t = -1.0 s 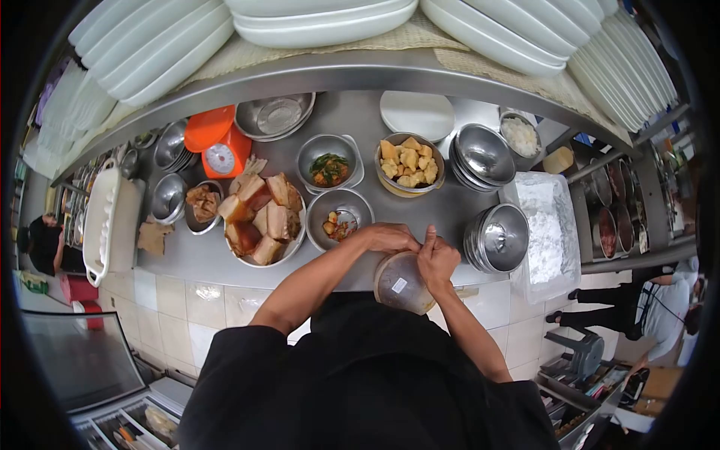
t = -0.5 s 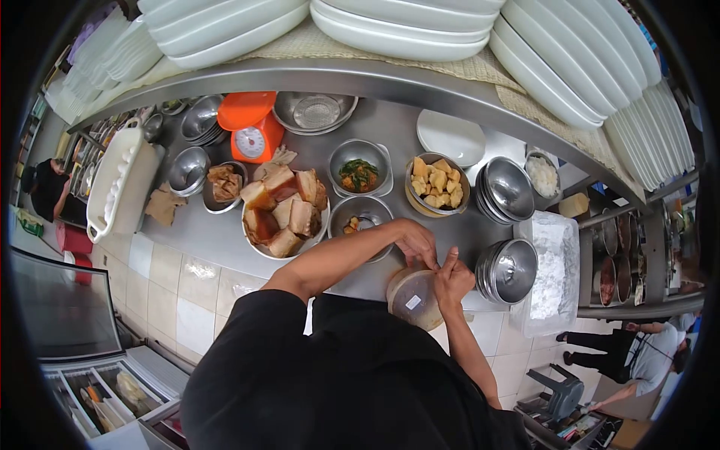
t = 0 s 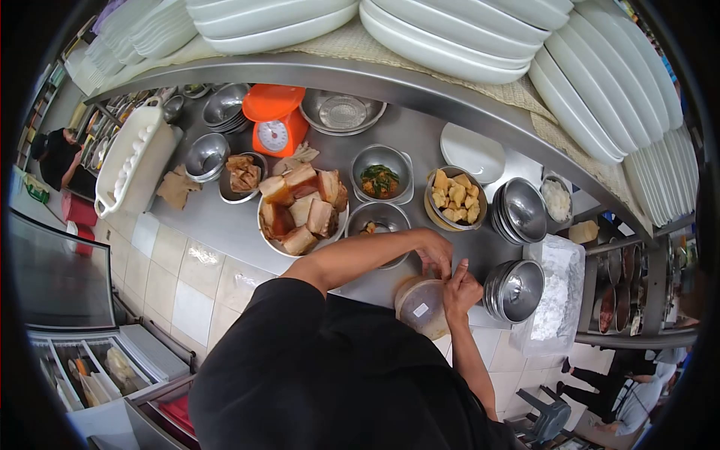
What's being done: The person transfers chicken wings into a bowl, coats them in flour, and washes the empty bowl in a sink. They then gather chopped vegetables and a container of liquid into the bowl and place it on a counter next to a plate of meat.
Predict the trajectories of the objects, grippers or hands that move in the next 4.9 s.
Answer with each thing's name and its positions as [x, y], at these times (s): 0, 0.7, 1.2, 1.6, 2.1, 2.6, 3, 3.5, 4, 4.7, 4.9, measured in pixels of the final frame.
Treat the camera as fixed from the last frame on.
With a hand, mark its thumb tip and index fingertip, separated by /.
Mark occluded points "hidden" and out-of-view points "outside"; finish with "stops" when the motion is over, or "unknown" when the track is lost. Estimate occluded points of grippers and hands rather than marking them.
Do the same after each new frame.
lidded plastic container of brown liquid: [424, 306] [431, 300] [432, 301] [427, 299] [445, 292] [450, 288] [441, 288] hidden hidden [392, 250] [392, 250]
steel bowl with chopped ginger and chili: [378, 227] [378, 227] [378, 227] [378, 227] [378, 227] [381, 236] [394, 246] [436, 284] [410, 236] [411, 221] [411, 221]
left hand: [445, 278]/[444, 281] [438, 263]/[437, 262] [438, 258]/[439, 256] [432, 251]/[427, 249] [414, 240]/[396, 247] [367, 248]/[367, 266] [371, 258]/[368, 271] [410, 277]/[400, 283] [382, 230]/[374, 234] [278, 299]/[274, 306] [252, 311]/[247, 317]
right hand: [464, 259]/[455, 277] [442, 267]/[459, 272] [440, 265]/[454, 259] [430, 259]/[442, 247] [462, 253]/[471, 257] [494, 286]/[485, 295] [473, 284]/[469, 292] [465, 299]/[467, 291] [437, 262]/[438, 253] [351, 254]/[353, 247] [338, 235]/[351, 223]

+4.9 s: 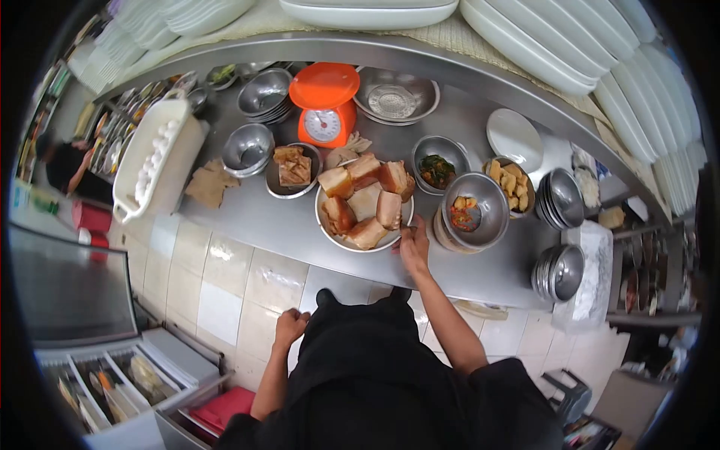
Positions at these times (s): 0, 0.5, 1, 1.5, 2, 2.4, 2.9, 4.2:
lidded plastic container of brown liquid: [452, 238] [452, 238] [452, 238] [452, 238] [458, 243] [462, 246] [448, 236] [428, 213]
steel bowl with chopped ginger and chili: [474, 209] [474, 209] [474, 209] [474, 209] [474, 209] [469, 210] [444, 202] [441, 178]
left hand: [306, 312]/[300, 317] [249, 289]/[249, 296] [258, 254]/[256, 259] [292, 285]/[291, 291] [412, 204]/[415, 196] [427, 200]/[432, 184] [438, 167]/[440, 164] [381, 286]/[384, 280]
right hand: [403, 226]/[412, 214] [383, 240]/[396, 229] [391, 205]/[407, 193] [350, 147]/[359, 141] [476, 170]/[469, 171] [480, 256]/[500, 229] [447, 249]/[474, 222] [430, 228]/[457, 221]

